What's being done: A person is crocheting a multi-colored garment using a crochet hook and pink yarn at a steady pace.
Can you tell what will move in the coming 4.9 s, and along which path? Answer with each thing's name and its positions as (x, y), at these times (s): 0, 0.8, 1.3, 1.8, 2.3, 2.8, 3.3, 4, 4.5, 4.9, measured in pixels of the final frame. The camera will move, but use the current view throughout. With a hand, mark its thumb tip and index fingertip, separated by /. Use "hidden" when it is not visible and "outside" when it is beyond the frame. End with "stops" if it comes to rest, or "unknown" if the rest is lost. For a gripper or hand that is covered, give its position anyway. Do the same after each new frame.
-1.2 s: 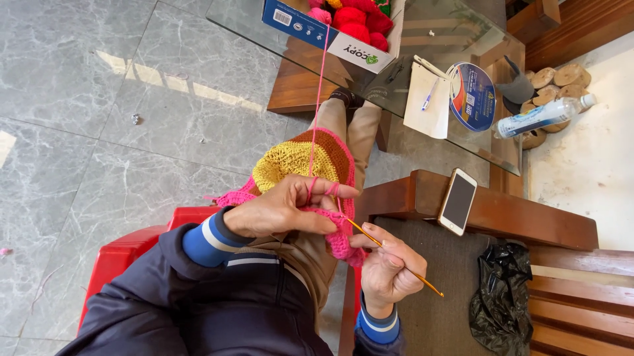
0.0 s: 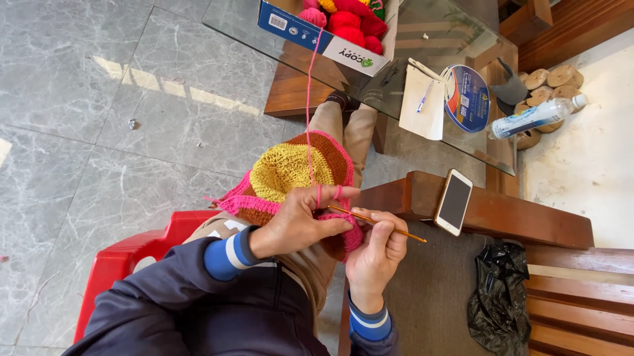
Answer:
gold crochet hook: (377, 223) (360, 170) (371, 185) (374, 186) (400, 198) (392, 207) (391, 213) (379, 227) (374, 231) (392, 227)
pink, brown and yellow crochet piece: (295, 183) (299, 183) (302, 182) (306, 181) (304, 177) (313, 189) (308, 189) (311, 191) (308, 192) (304, 191)
left hand: (351, 225)/(359, 193) (318, 174)/(323, 179) (329, 184)/(331, 189) (331, 183)/(333, 185) (350, 182)/(354, 181) (357, 196)/(358, 202) (349, 214)/(360, 169) (303, 191)/(305, 203) (316, 195)/(326, 187) (345, 219)/(347, 151)

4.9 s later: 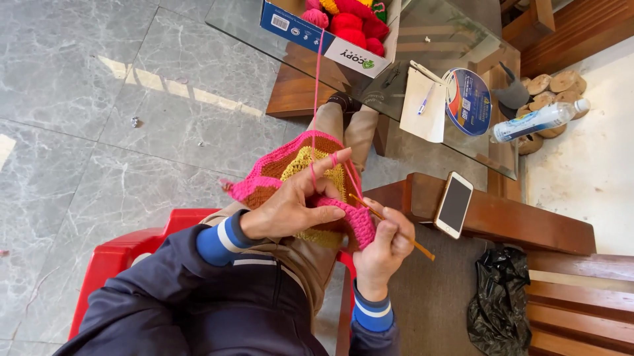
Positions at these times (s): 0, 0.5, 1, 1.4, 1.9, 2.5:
gold crochet hook: (392, 226) (368, 241) (390, 219) (397, 228) (379, 255) (382, 232)
left hand: (345, 217)/(349, 150) (341, 222)/(341, 159) (339, 217)/(347, 176) (337, 216)/(345, 174) (341, 214)/(346, 177) (349, 224)/(350, 197)
right hand: (393, 220)/(385, 212) (357, 216)/(356, 206) (398, 215)/(385, 211) (398, 223)/(384, 219) (360, 236)/(357, 226) (371, 218)/(364, 211)

